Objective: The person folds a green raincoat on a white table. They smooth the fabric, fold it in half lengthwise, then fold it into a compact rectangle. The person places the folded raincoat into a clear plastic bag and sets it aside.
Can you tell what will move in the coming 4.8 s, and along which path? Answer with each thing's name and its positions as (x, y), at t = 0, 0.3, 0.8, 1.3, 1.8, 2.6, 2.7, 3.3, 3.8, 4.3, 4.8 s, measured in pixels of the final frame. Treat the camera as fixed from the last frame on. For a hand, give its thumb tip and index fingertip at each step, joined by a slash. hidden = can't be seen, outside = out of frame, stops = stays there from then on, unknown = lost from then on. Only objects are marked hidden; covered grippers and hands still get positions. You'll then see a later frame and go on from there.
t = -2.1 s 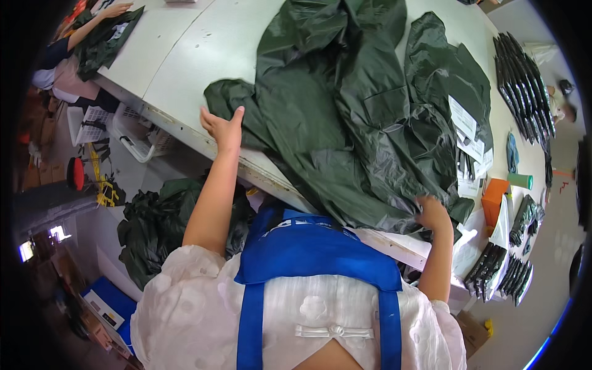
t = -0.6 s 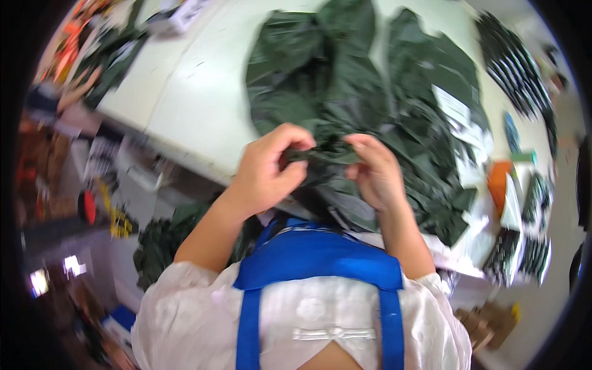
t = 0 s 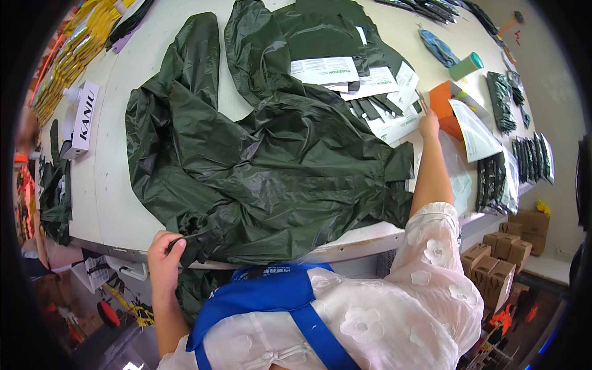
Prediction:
dark green raincoat: (264, 171) (261, 174) (183, 206) (158, 230) (156, 231) (221, 178) (208, 183) (224, 186) (198, 204) (159, 231) (157, 235)
small thread snips: (422, 102) (417, 103) (280, 213) (187, 251) (184, 252) (239, 180) (244, 174) hidden hidden (237, 288) (234, 294)
left hand: (183, 244)/(182, 242) (183, 251)/(184, 250) (163, 243)/(173, 235) (155, 261)/(163, 254) (158, 260)/(166, 254) (192, 176)/(178, 150) (180, 151)/(162, 136) (192, 186)/(189, 164) (198, 199)/(193, 171) (178, 277)/(165, 247) (166, 267)/(168, 264)
right hand: (424, 116)/(425, 108) (424, 112)/(427, 116) (269, 207)/(257, 184) (196, 259)/(174, 243) (198, 258)/(173, 246) (248, 139)/(251, 143) (246, 166)/(244, 170) (263, 66)/(259, 70) (253, 219)/(245, 206) (226, 250)/(197, 250) (251, 243)/(223, 245)

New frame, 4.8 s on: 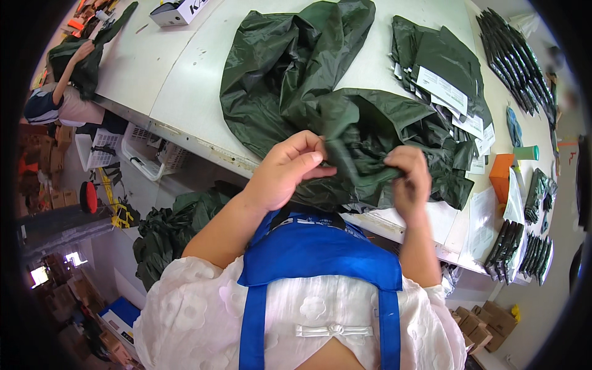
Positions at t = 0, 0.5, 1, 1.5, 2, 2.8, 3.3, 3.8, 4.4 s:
dark green raincoat: (324, 116) (326, 109) (329, 107) (326, 110) (326, 110) (329, 111) (321, 108) (324, 123) (284, 126)
small thread snips: (381, 208) (377, 212) (404, 184) (381, 176) (393, 166) (373, 168) hidden hidden hidden
left hand: (312, 150)/(319, 148) (328, 142)/(328, 124) (316, 131)/(330, 112) (342, 155)/(337, 126) (335, 152)/(333, 125) (338, 158)/(333, 127) (345, 180)/(347, 151) (228, 93)/(221, 82) (184, 96)/(167, 82)
right hand: (405, 173)/(398, 159) (383, 184)/(373, 164) (386, 171)/(384, 156) (354, 171)/(363, 155) (374, 169)/(375, 163) (372, 180)/(381, 163) (390, 168)/(389, 158) (434, 151)/(432, 147) (406, 116)/(399, 112)

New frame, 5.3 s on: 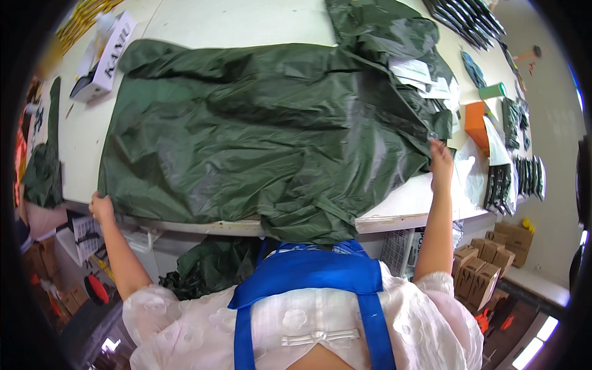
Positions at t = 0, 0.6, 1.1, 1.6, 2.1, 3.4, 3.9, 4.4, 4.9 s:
dark green raincoat: (273, 134) (292, 136) (288, 136) (287, 139) (289, 142) (260, 142) (270, 137) (270, 113) (268, 105)
small thread snips: hidden (435, 154) (446, 159) (458, 166) (470, 172) (385, 215) hidden hidden hidden
left hand: (108, 196)/(100, 189) (418, 165)/(415, 133) (415, 137)/(418, 137) (414, 140)/(423, 142) (419, 188)/(438, 171) (117, 195)/(112, 193) (97, 200)/(96, 200) (77, 169)/(79, 169) (47, 172)/(48, 168)
right hand: (429, 149)/(426, 146) (422, 152)/(424, 147) (425, 173)/(430, 160) (446, 178)/(431, 162) (459, 186)/(448, 167) (391, 215)/(382, 210) (353, 236)/(360, 221) (403, 177)/(409, 161) (498, 164)/(493, 165)

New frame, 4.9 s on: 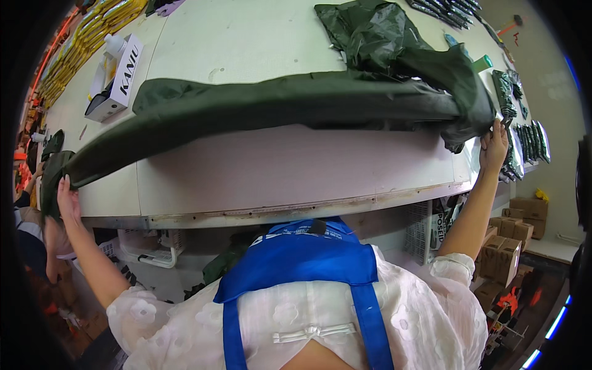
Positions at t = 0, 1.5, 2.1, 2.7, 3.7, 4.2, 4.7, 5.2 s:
dark green raincoat: (287, 102) (288, 77) (251, 49) (286, 108) (265, 125) (288, 117) (313, 111) (318, 106)
right hand: (493, 122)/(490, 124) (570, 146)/(569, 144) unknown

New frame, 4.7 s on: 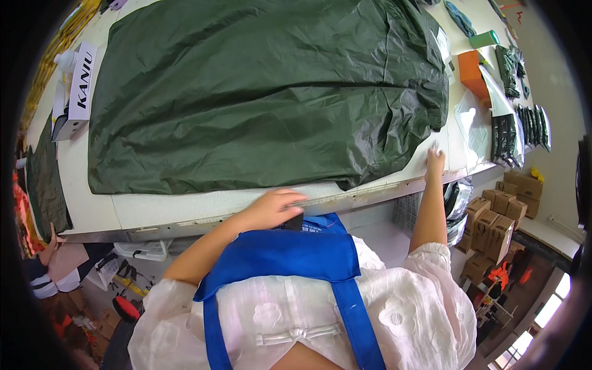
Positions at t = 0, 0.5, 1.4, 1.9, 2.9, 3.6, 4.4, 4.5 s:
dark green raincoat: (273, 97) (278, 92) (290, 98) (300, 106) (280, 108) (276, 99) (263, 108) (259, 105)
left hand: (298, 210)/(303, 196) (353, 171)/(344, 119) (324, 204)/(333, 181) (331, 189)/(340, 169) (352, 228)/(357, 204) (321, 159)/(322, 163) (174, 175)/(167, 178) (169, 175)/(168, 172)
right hand: (431, 150)/(436, 149) (425, 156)/(417, 131) (439, 108)/(453, 113) (449, 134)/(454, 133) (357, 151)/(347, 139) (422, 107)/(423, 108) (341, 180)/(331, 164) (339, 174)/(333, 158)

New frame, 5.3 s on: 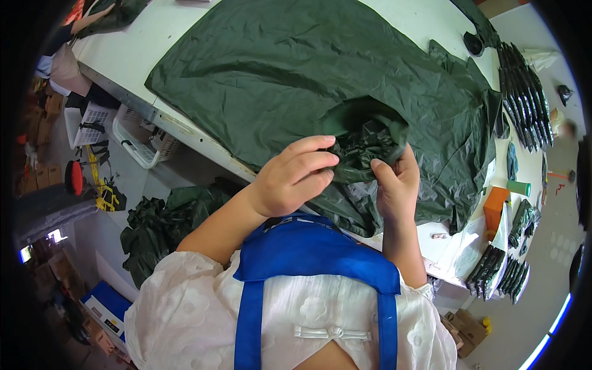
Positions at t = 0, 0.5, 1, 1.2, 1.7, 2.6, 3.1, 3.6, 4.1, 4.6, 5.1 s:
dark green raincoat: (338, 106) (321, 100) (315, 92) (323, 95) (325, 97) (327, 103) (322, 103) (323, 105) (324, 107) (341, 96) (357, 113)
left hand: (322, 174)/(321, 179) (296, 168)/(296, 145) (254, 134)/(260, 122) (241, 115)/(239, 108) (259, 78)/(273, 87) (240, 96)/(240, 101) (222, 108)/(213, 92) (267, 113)/(270, 91) (184, 108)/(180, 104) (243, 14)/(221, 5) (318, 101)/(326, 82)
right hand: (373, 160)/(378, 135) (356, 178)/(368, 138) (328, 181)/(334, 158) (337, 197)/(350, 166) (335, 207)/(336, 185) (365, 188)/(380, 170) (383, 187)/(401, 174) (357, 240)/(372, 215) (374, 244)/(373, 232) (451, 168)/(455, 164) (455, 226)/(465, 214)

